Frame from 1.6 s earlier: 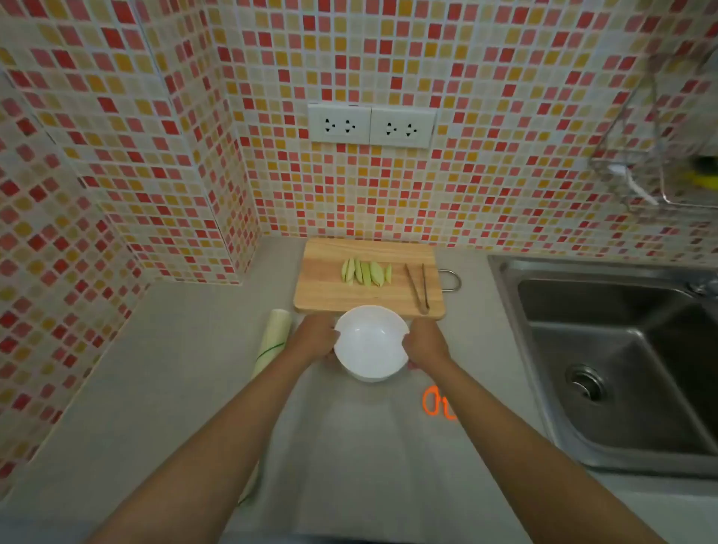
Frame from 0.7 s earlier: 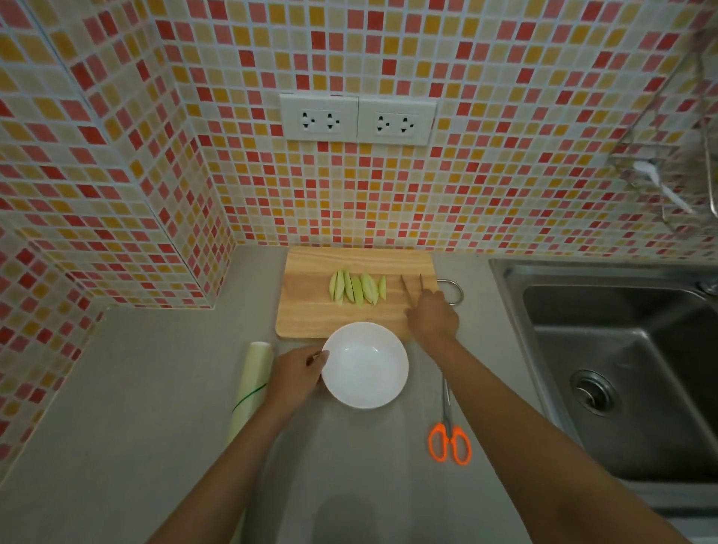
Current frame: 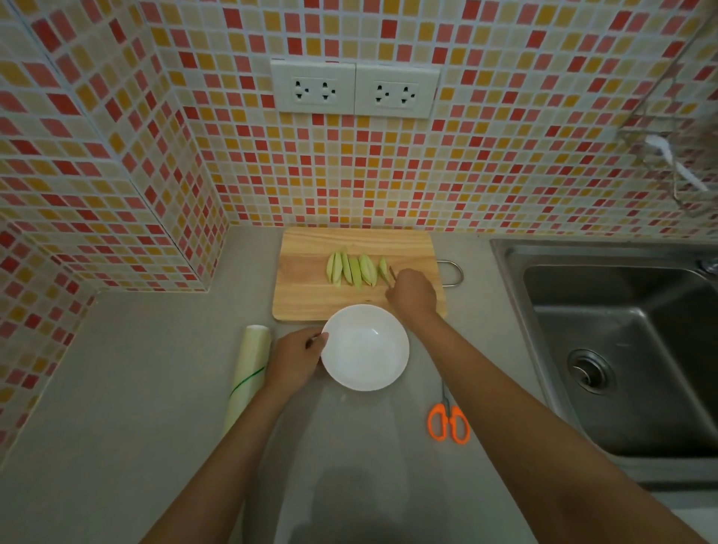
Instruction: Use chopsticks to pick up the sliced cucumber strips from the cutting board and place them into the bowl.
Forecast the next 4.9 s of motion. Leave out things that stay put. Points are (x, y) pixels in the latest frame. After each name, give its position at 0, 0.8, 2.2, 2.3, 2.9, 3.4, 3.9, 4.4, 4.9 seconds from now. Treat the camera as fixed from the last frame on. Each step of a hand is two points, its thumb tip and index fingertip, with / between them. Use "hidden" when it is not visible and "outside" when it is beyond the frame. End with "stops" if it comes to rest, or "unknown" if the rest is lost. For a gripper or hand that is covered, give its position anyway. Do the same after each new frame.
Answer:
metal tongs: (392, 279) (384, 327) (380, 288) (372, 287) (381, 354) (368, 289) (375, 298) (374, 305) (360, 280)
cucumber strip: (386, 270) (380, 349) stops
cucumber strip: (365, 268) (365, 268) (365, 268) (365, 268) (365, 322) (374, 347) stops
cucumber strip: (356, 270) (356, 270) (356, 270) (356, 270) (356, 270) (356, 270) (364, 276) (347, 352) (347, 352)
left hand: (323, 332)/(331, 339) (322, 332)/(331, 345) (322, 333)/(331, 342) (322, 332)/(332, 339) (321, 331)/(331, 338) (322, 332)/(331, 341) (322, 332)/(331, 346) (322, 333)/(326, 352) (322, 333)/(325, 352)
right hand: (398, 290)/(398, 290) (389, 344)/(402, 360) (386, 300)/(397, 311) (383, 299)/(387, 304) (392, 371)/(401, 392) (375, 300)/(384, 307) (388, 314)/(402, 327) (381, 320)/(398, 334) (370, 293)/(374, 301)

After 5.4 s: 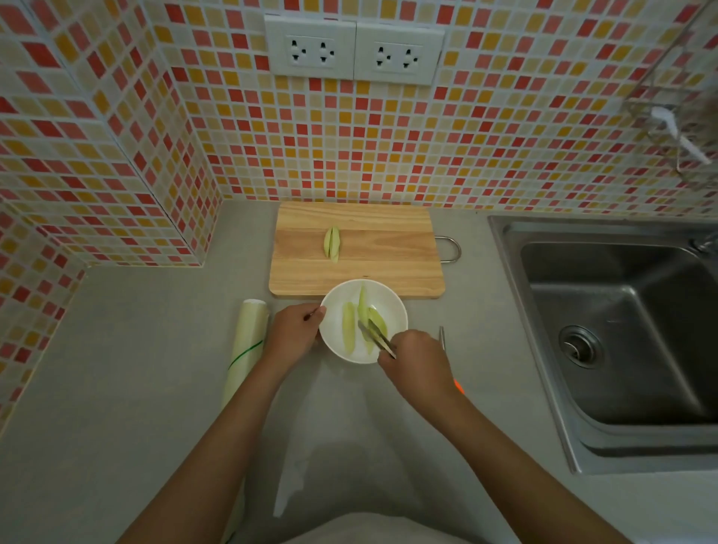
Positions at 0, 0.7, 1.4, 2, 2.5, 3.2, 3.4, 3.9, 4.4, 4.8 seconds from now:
white bowl: (363, 322) (359, 321) (363, 320) (359, 321) (360, 321) (363, 319) (364, 319) (364, 318) (366, 331) (366, 373)
metal tongs: (377, 338) (332, 251) (363, 333) (323, 248) (356, 287) (407, 243) (404, 242) (406, 242) (409, 271) (409, 271)
cucumber strip: (362, 305) (365, 331) stops
cucumber strip: (334, 243) (337, 241) (357, 313) (357, 336) stops
cucumber strip: (326, 242) (326, 242) (326, 242) (328, 240) (354, 272) (350, 340) stops
left hand: (320, 307)/(326, 324) (321, 306)/(330, 325) (321, 306)/(330, 316) (321, 306)/(326, 327) (322, 305)/(330, 320) (319, 306)/(327, 324) (319, 306)/(328, 321) (320, 305)/(329, 322) (322, 324)/(336, 329) (317, 354)/(332, 358)
right hand: (385, 349)/(395, 359) (348, 265)/(344, 267) (377, 349)/(389, 364) (338, 260)/(336, 263) (375, 306)/(392, 322) (404, 254)/(418, 268) (406, 255)/(419, 259) (404, 255)/(420, 263) (410, 327)/(406, 351) (413, 363)/(407, 387)

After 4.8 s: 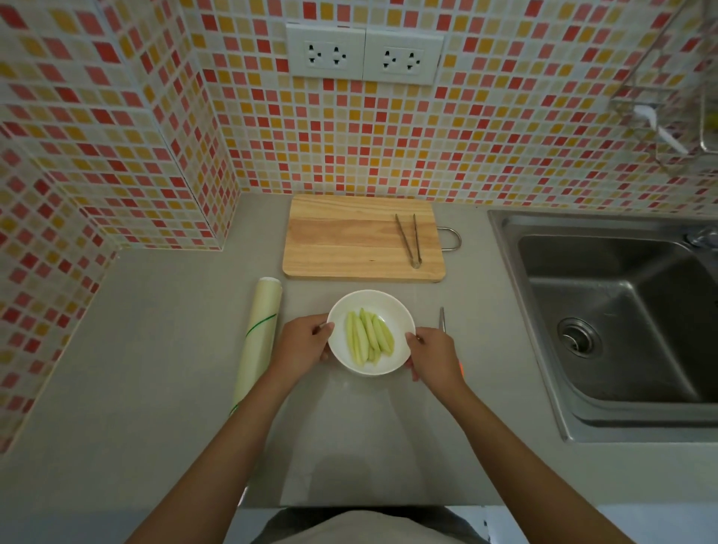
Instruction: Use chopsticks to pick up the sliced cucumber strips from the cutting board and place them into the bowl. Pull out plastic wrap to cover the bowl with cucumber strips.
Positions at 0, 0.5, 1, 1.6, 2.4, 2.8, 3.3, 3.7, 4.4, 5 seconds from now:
white bowl: (370, 332) (370, 348) stops
roll of plastic wrap: (249, 374) (249, 374) (257, 375) (264, 359) (338, 332) (335, 330) (335, 317) (322, 307) (334, 318) (335, 311)
left hand: (327, 324)/(339, 329) (330, 332)/(335, 343) (261, 333)/(241, 336) (267, 319)/(255, 331) (350, 282)/(342, 287) (343, 280)/(337, 286) (338, 262)/(337, 274) (318, 251)/(320, 268) (333, 260)/(335, 274) (326, 254)/(333, 271)
right hand: (414, 334)/(408, 355) (411, 343)/(409, 365) (414, 328)/(420, 324) (414, 311)/(419, 304) (374, 212)/(375, 225) (362, 232)/(363, 247) (378, 243)/(372, 252) (408, 241)/(396, 251) (372, 219)/(364, 241) (363, 258)/(359, 283)

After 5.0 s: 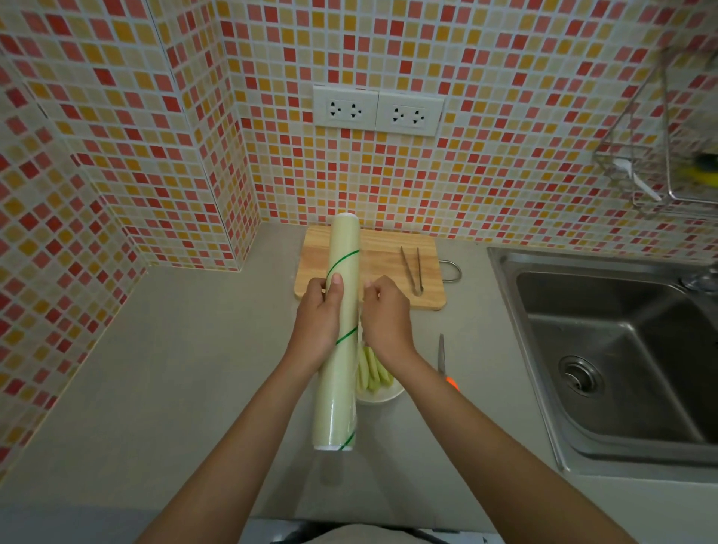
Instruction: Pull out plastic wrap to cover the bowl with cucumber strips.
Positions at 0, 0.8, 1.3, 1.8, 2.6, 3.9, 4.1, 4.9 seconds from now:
roll of plastic wrap: (340, 332) (338, 310) (327, 289) (334, 300) (347, 338) (332, 340) (327, 338) (322, 342)
left hand: (336, 271)/(341, 288) (328, 254)/(334, 273) (316, 237)/(320, 257) (320, 248)/(336, 269) (372, 301)/(359, 299) (355, 313)/(345, 315) (342, 306)/(338, 313) (352, 325)/(332, 313)
right hand: (368, 278)/(364, 300) (357, 296)/(356, 331) (363, 306)/(362, 328) (372, 296)/(358, 321) (391, 300)/(384, 321) (426, 309)/(413, 323) (430, 309)/(418, 322) (441, 317)/(430, 328)

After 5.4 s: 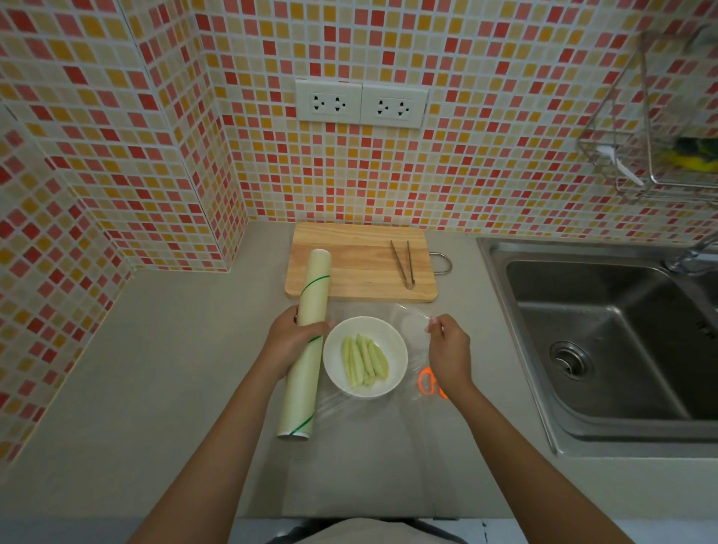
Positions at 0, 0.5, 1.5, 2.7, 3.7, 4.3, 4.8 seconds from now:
roll of plastic wrap: (307, 343) (303, 352) (304, 357) (306, 357) (308, 356) (300, 359) (296, 355)
left hand: (333, 324)/(320, 314) (315, 321)/(313, 314) (316, 325)/(310, 320) (320, 325)/(314, 319) (319, 326)/(314, 320) (307, 327)/(310, 320) (312, 325)/(308, 320)
right hand: (437, 319)/(428, 332) (438, 327)/(429, 340) (432, 337)/(431, 344) (450, 321)/(443, 330) (395, 331)/(379, 325) stops

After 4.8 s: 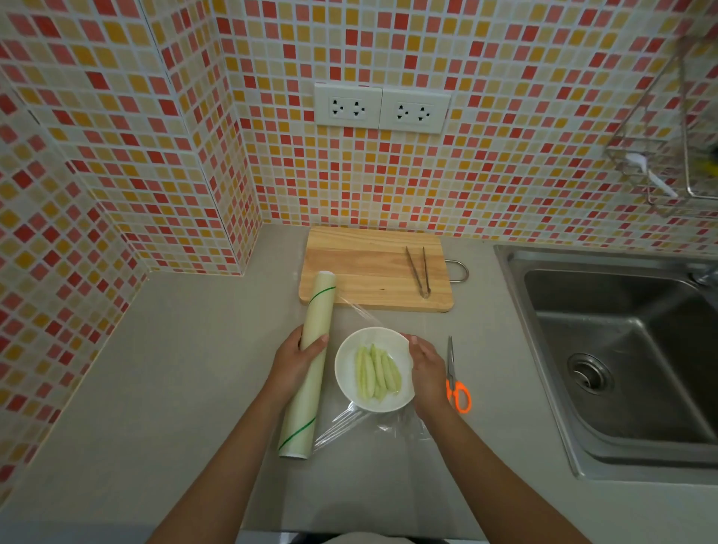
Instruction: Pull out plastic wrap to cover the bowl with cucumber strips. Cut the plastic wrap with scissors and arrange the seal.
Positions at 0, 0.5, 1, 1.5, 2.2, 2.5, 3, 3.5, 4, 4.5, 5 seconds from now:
orange-handled scissors: (454, 382) (454, 382) (454, 382) (454, 382) (454, 382) (454, 382) (454, 392) (461, 383) (438, 364) (361, 456) (345, 526)
right hand: (412, 341)/(395, 339) (412, 342)/(396, 337) (411, 343)/(405, 344) (411, 342)/(402, 341) (410, 338)/(405, 339) (445, 355)/(454, 367) (449, 393)/(457, 388) (452, 371)/(459, 391) (428, 352)/(436, 375) (356, 426)/(353, 429) (340, 475)/(341, 494)

